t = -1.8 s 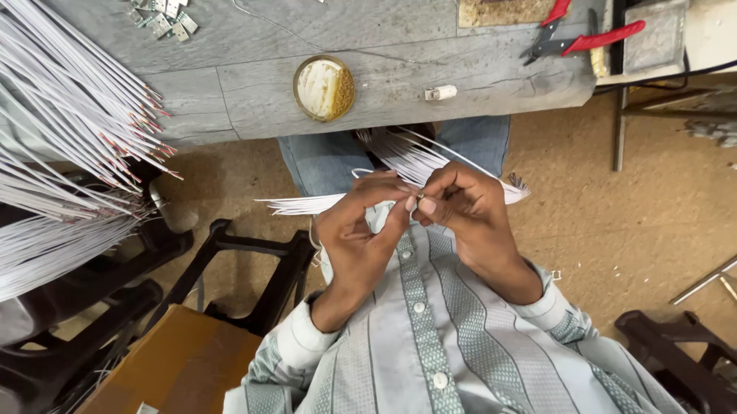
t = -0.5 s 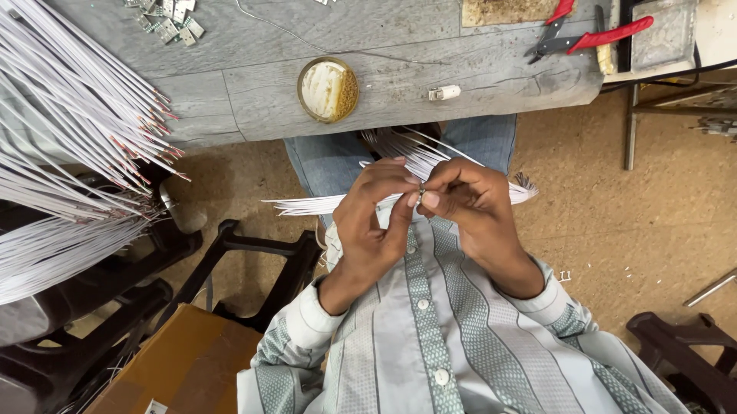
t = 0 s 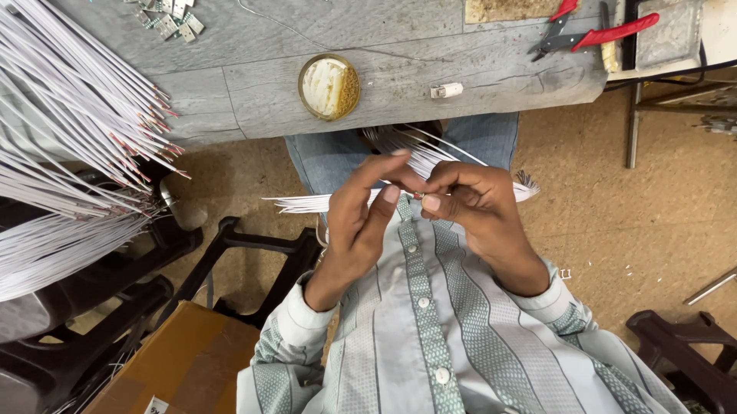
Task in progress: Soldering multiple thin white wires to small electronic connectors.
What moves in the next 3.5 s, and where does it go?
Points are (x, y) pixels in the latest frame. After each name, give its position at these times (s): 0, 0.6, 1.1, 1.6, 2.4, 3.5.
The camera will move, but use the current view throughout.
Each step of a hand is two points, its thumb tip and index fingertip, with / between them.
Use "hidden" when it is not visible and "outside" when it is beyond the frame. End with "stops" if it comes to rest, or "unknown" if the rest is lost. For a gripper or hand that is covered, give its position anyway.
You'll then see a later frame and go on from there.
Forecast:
left hand: (397, 189)/(405, 154) (442, 340)/(461, 328) (412, 189)/(397, 144) (414, 190)/(398, 151) (409, 181)/(391, 154) (419, 197)/(415, 186)
right hand: (430, 202)/(427, 192) (440, 198)/(438, 191) (439, 190)/(440, 183) (425, 197)/(427, 190) (417, 198)/(421, 189) (438, 196)/(446, 185)

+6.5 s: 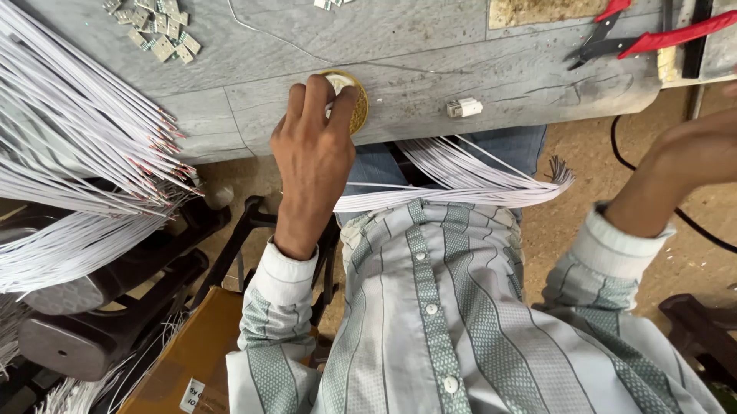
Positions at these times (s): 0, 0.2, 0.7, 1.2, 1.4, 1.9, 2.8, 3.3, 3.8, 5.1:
thin white cable: (359, 184) (364, 180) (434, 106) (435, 103) (435, 101) (503, 148) (491, 100) (489, 98) (456, 126) (427, 137)
black soldering iron: hidden (725, 90) (585, 120) (581, 118) (590, 121) (539, 145) (538, 134) (532, 133) (509, 156) (592, 111)
small metal USB connector: hidden hidden hidden hidden hidden hidden hidden (452, 116) hidden (443, 131)
left hand: (336, 106)/(347, 91) (329, 102)/(342, 89) (433, 109)/(436, 95) (430, 108)/(437, 89) (432, 109)/(435, 92) (471, 137)/(474, 126) (426, 131)/(440, 111) (443, 120)/(445, 109) (461, 140)/(451, 114) (421, 141)/(428, 128)

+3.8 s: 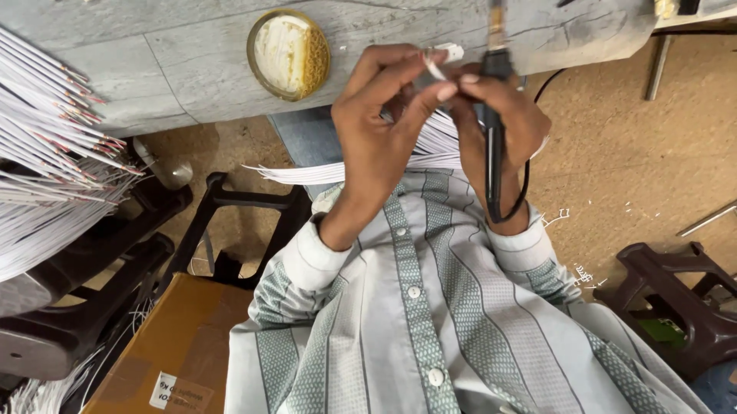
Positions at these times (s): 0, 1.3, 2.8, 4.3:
thin white cable: (435, 70) (401, 87) (407, 88) (408, 91)
black soldering iron: (495, 103) (586, 47) (483, 164) (485, 168)
left hand: (441, 86)/(428, 54) (395, 92)/(403, 74) (399, 93)/(409, 73) (411, 87)/(409, 80)
right hand: (448, 90)/(472, 75) (566, 41)/(564, 28) (457, 146)/(479, 130) (464, 153)/(485, 138)

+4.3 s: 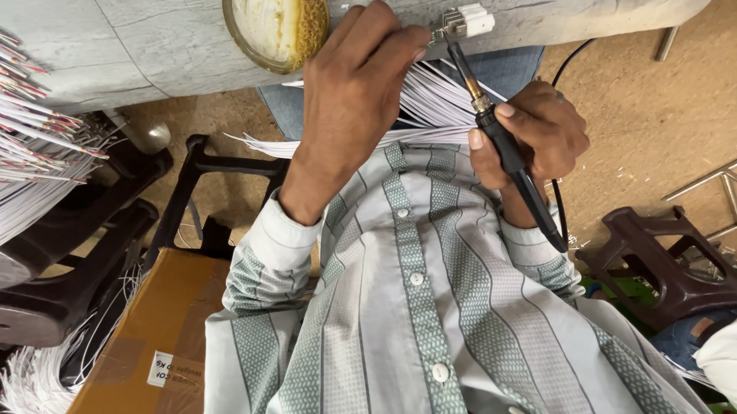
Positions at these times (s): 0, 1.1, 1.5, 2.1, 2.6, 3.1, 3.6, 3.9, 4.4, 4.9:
thin white cable: (419, 51) (297, 88) stops
right hand: (480, 128)/(508, 111) (473, 126)/(498, 108) (472, 131)/(497, 112) (485, 126)/(522, 111) (491, 124)/(532, 112) (482, 130)/(515, 114) (484, 130)/(517, 115) (488, 133)/(522, 118) (487, 135)/(518, 119) (482, 132)/(514, 119)

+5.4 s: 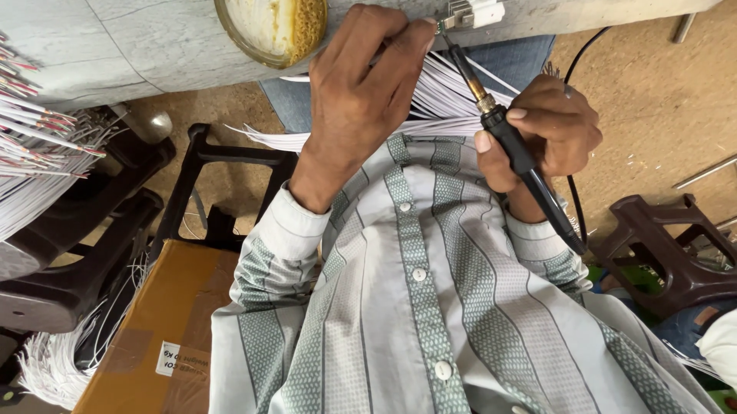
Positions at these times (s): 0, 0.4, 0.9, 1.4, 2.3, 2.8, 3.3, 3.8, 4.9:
black soldering iron: (512, 145) (510, 146) (513, 140) (512, 143) (612, 102) (558, 122) (554, 126) stops
right hand: (486, 128)/(522, 113) (484, 129)/(520, 116) (486, 122)/(522, 105) (483, 124)/(520, 109) (605, 105)/(608, 70) (534, 114)/(556, 87) (532, 115)/(556, 90) (529, 118)/(554, 91) (533, 122)/(558, 93)

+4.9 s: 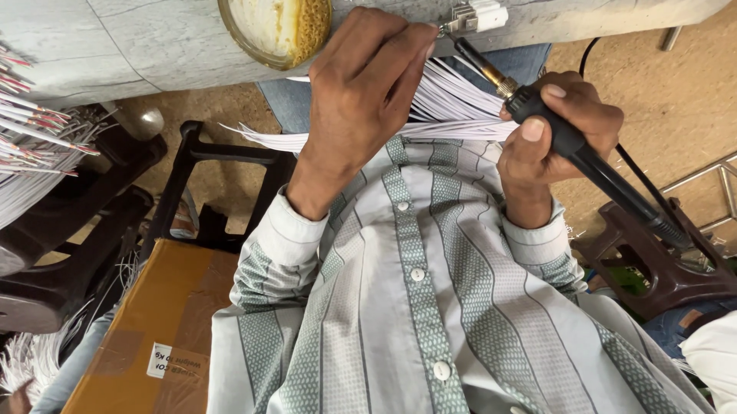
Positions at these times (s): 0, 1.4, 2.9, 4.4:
thin white cable: (298, 78) (304, 78) (295, 120) (472, 57)
black soldering iron: (557, 129) (578, 129) (559, 132) (645, 106)
left hand: (431, 45)/(429, 29) (440, 42)/(434, 24) (408, 47)/(422, 30) (463, 86)/(488, 60)
right hand: (537, 122)/(561, 94) (564, 134)/(594, 96) (540, 120)/(565, 93) (590, 101)/(662, 50)

